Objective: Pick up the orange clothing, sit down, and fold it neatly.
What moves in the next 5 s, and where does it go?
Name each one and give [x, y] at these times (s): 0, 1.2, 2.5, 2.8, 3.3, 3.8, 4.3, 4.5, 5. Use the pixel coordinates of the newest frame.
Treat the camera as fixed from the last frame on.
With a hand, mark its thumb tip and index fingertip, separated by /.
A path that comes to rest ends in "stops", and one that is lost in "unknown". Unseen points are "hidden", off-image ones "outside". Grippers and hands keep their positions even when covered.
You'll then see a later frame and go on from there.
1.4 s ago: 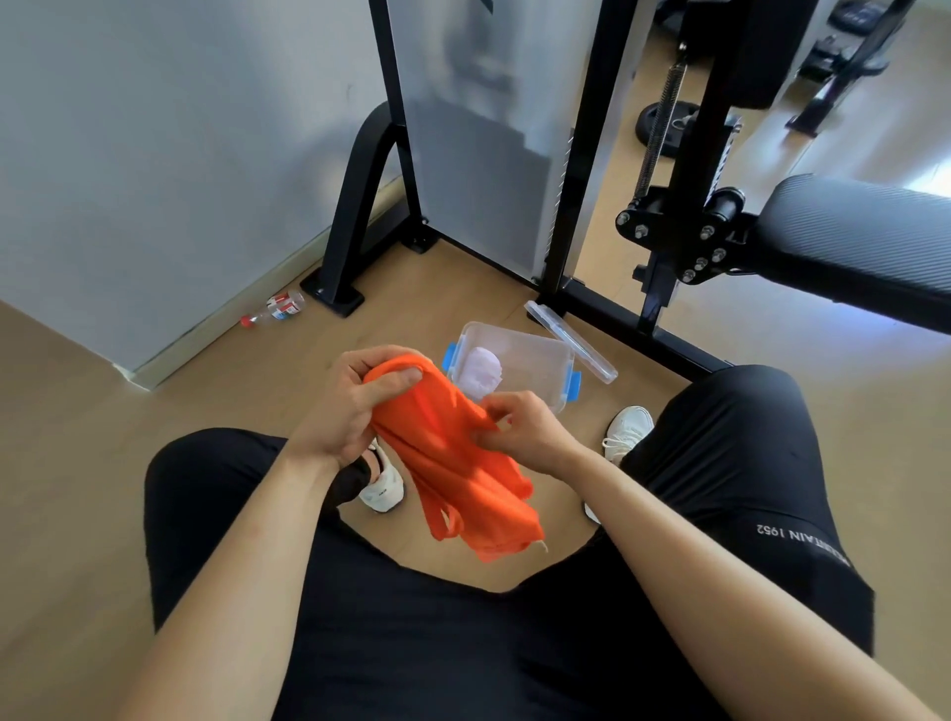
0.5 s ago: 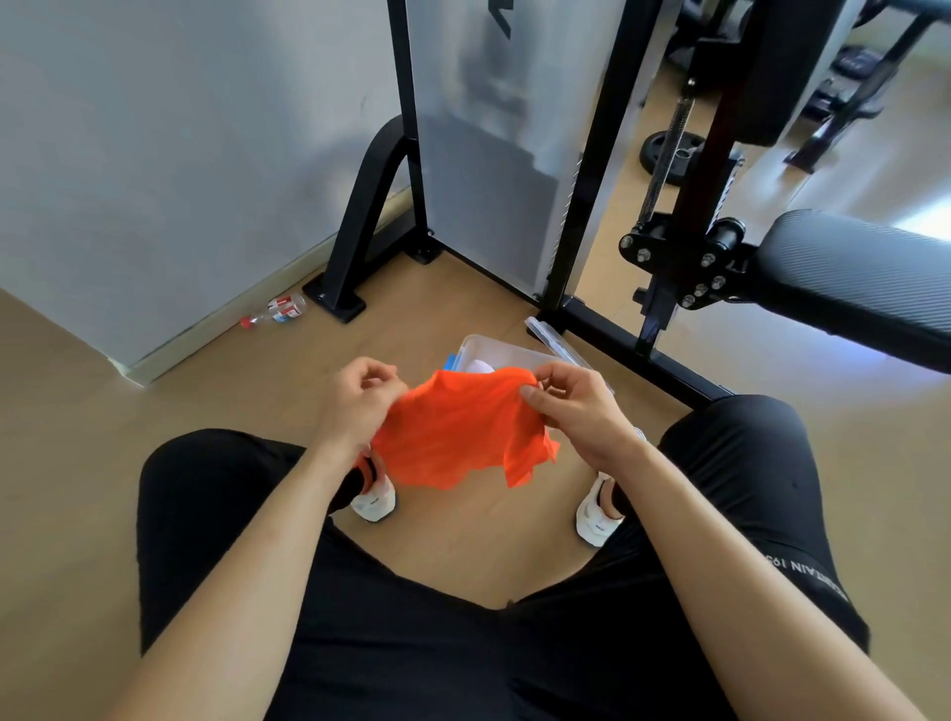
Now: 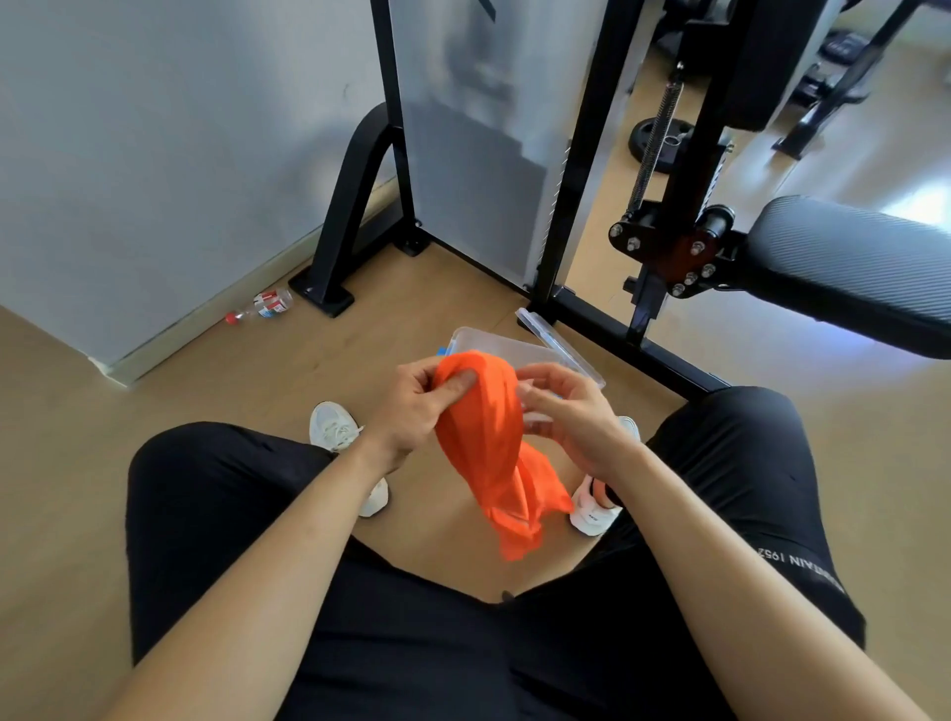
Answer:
orange clothing: [493, 446] [407, 345] [500, 311] [472, 315] [453, 306] [433, 319] [477, 356] [476, 392] [500, 405]
left hand: [475, 372]/[478, 381] [262, 186]/[260, 205] [299, 345]/[299, 350] [266, 288]/[257, 300] [233, 261]/[201, 257] [241, 238]/[226, 235] [417, 223]/[404, 216] [470, 248]/[462, 247] [426, 325]/[430, 302]
right hand: [514, 390]/[509, 382] [526, 423]/[558, 431] [619, 147]/[616, 141] [661, 162]/[651, 130] [643, 153]/[644, 145] [625, 194]/[631, 193] [521, 208]/[531, 201] [490, 260]/[493, 247] [519, 301]/[522, 284]

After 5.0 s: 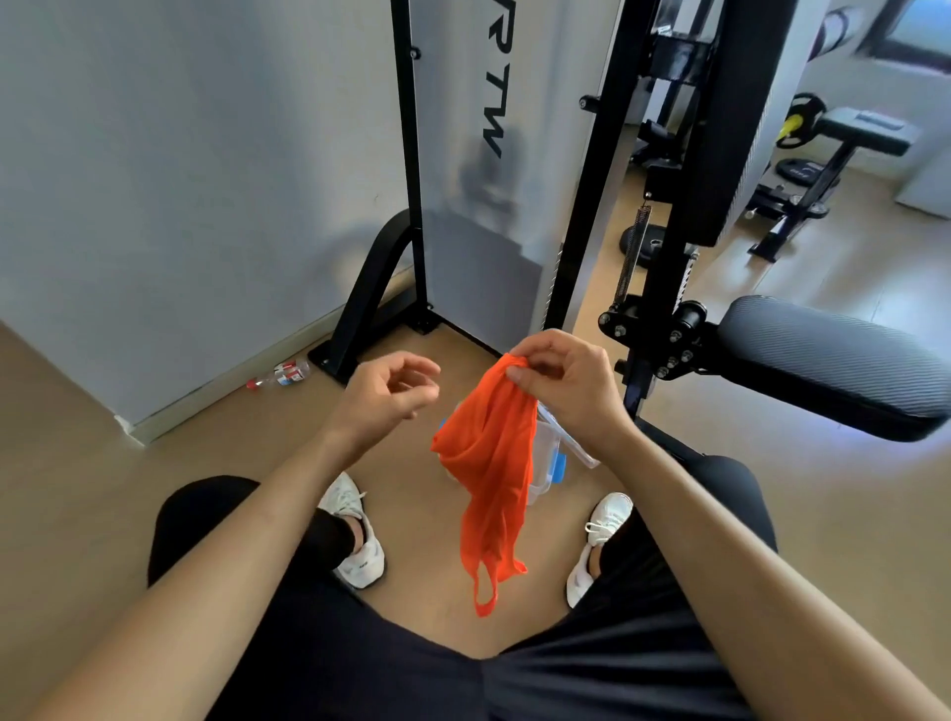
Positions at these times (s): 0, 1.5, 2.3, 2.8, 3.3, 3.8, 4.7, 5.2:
orange clothing: [493, 461] [483, 435] [495, 433] [541, 380] [462, 447] [458, 481] [481, 523] [501, 512]
left hand: [434, 392]/[438, 374] [457, 339]/[452, 347] [459, 409]/[450, 386] [491, 457]/[495, 456] [438, 432]/[442, 430] [443, 440]/[452, 429] [468, 493]/[463, 469] [473, 493]/[474, 493]
right hand: [511, 374]/[513, 361] [511, 360]/[516, 350] [527, 346]/[535, 322] [592, 284]/[611, 254] [578, 372]/[591, 356] [495, 466]/[489, 458] [511, 497]/[498, 478] [515, 481]/[514, 484]

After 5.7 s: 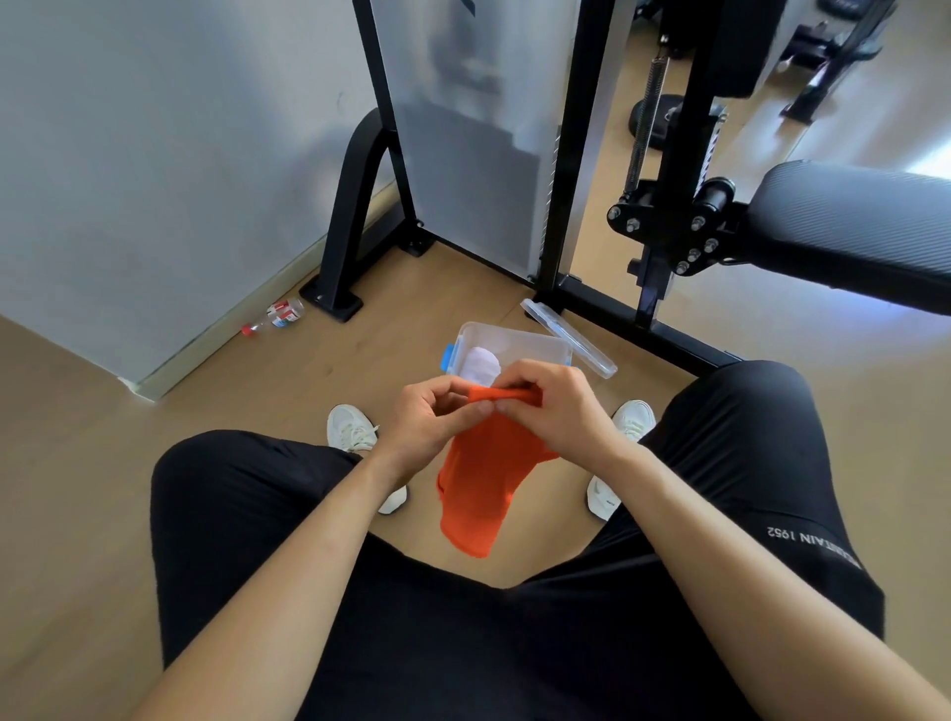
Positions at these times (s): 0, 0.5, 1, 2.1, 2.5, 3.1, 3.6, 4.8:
orange clothing: [484, 468] [550, 377] [563, 364] [479, 406] [490, 410] [480, 424] [479, 426] [499, 423]
left hand: [488, 410]/[487, 401] [494, 461]/[492, 443] [457, 391]/[452, 395] [471, 372]/[477, 390] [476, 400]/[477, 388] [452, 382]/[467, 365] [459, 375]/[454, 343] [502, 418]/[487, 375]
right hand: [495, 404]/[492, 395] [603, 290]/[613, 277] [685, 291]/[689, 293] [486, 394]/[484, 387] [527, 378]/[526, 349] [507, 420]/[506, 407] [507, 418]/[482, 384] [506, 398]/[498, 359]

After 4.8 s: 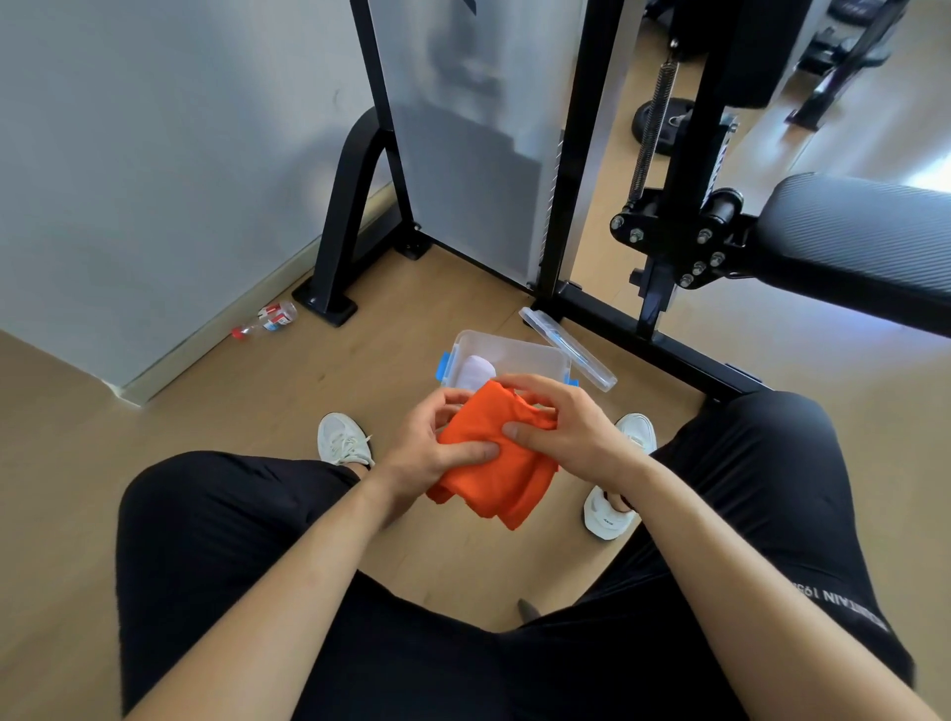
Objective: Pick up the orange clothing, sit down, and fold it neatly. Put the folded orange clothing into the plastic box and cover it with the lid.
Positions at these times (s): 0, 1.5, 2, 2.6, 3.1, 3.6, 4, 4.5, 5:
orange clothing: [493, 453] [506, 395] [515, 393] stops
clear lid with blue handle: [569, 348] [569, 348] [569, 348] [556, 330] [510, 371] stops
left hand: [497, 448]/[482, 400] [448, 391]/[444, 378] [447, 392]/[443, 380] [450, 394]/[446, 381] [455, 371]/[452, 380] [455, 393]/[447, 388] [455, 397]/[434, 373] [454, 394]/[447, 374] [455, 393]/[446, 374]
right hand: [502, 426]/[494, 383] [517, 394]/[514, 380] [543, 357]/[546, 341] [558, 354]/[557, 344] [524, 424]/[511, 410] [546, 400]/[579, 375] [540, 389]/[575, 383] [541, 392]/[574, 379] [554, 398]/[568, 374]

